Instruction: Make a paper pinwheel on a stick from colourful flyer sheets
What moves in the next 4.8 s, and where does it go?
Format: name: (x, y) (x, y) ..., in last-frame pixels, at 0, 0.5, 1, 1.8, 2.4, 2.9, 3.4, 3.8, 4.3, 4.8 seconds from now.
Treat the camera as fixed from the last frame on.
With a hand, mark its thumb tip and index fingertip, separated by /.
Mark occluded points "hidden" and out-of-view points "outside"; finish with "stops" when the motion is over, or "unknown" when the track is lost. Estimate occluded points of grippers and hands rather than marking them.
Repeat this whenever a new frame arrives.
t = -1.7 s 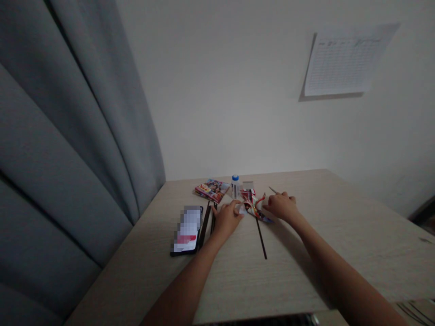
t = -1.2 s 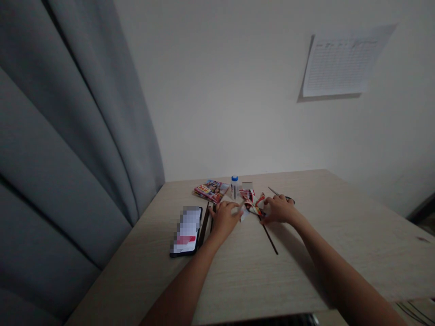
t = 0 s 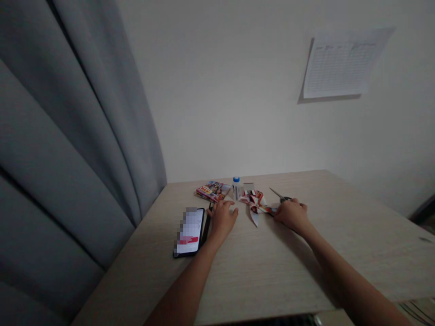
paper pinwheel on a dark stick: (259, 206) (263, 205) (276, 200) (296, 194) (296, 193) (305, 193) stops
left hand: (236, 210)/(234, 205) (236, 211)/(235, 205) (236, 212)/(235, 206) (236, 212)/(235, 207) (236, 212)/(235, 207) (237, 213)/(235, 208) (246, 220)/(245, 213) (246, 220)/(246, 213) (241, 215)/(239, 209) (230, 207)/(220, 198)

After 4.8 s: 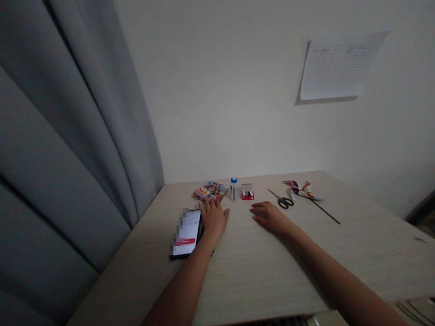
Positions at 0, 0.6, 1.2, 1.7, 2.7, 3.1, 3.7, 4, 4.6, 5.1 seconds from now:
colourful square flyer sheet: (211, 191) (211, 192) (211, 194) (218, 198) (235, 215) (246, 219) stops
left hand: (227, 209)/(218, 199) (215, 206)/(217, 204) (217, 203)/(217, 203) (230, 210)/(230, 209) (245, 221)/(241, 211) (253, 226)/(252, 212) (246, 222)/(247, 210) (247, 222)/(246, 209) (244, 222)/(233, 207) (246, 218)/(243, 208)
right hand: (254, 217)/(249, 211) (254, 217)/(250, 211) (255, 217)/(250, 211) (254, 218)/(249, 211) (257, 211)/(253, 211) (259, 209)/(254, 207) (257, 212)/(252, 209) (251, 221)/(244, 210) (259, 220)/(256, 207) (256, 214)/(248, 204)

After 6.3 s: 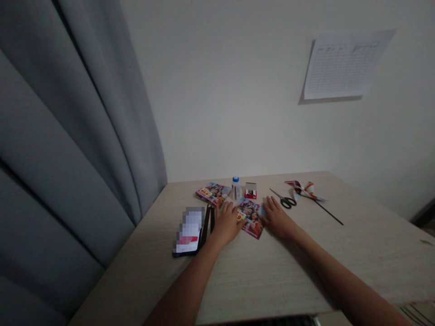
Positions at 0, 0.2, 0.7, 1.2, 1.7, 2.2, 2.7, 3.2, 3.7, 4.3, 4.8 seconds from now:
left hand: (245, 220)/(239, 208) (247, 219)/(245, 207) (248, 221)/(244, 207) (246, 223)/(239, 206) (241, 225)/(241, 214) (243, 229)/(239, 215) (244, 229)/(240, 217) (242, 221)/(240, 217) (243, 218)/(240, 216) (240, 217)/(243, 207) (242, 215)/(245, 213)
right hand: (261, 216)/(262, 203) (258, 214)/(252, 202) (255, 221)/(251, 208) (260, 218)/(256, 205) (263, 224)/(254, 218) (264, 235)/(255, 219) (263, 232)/(254, 219) (264, 229)/(257, 223) (262, 213)/(261, 217) (259, 212)/(259, 214) (259, 213)/(257, 212)

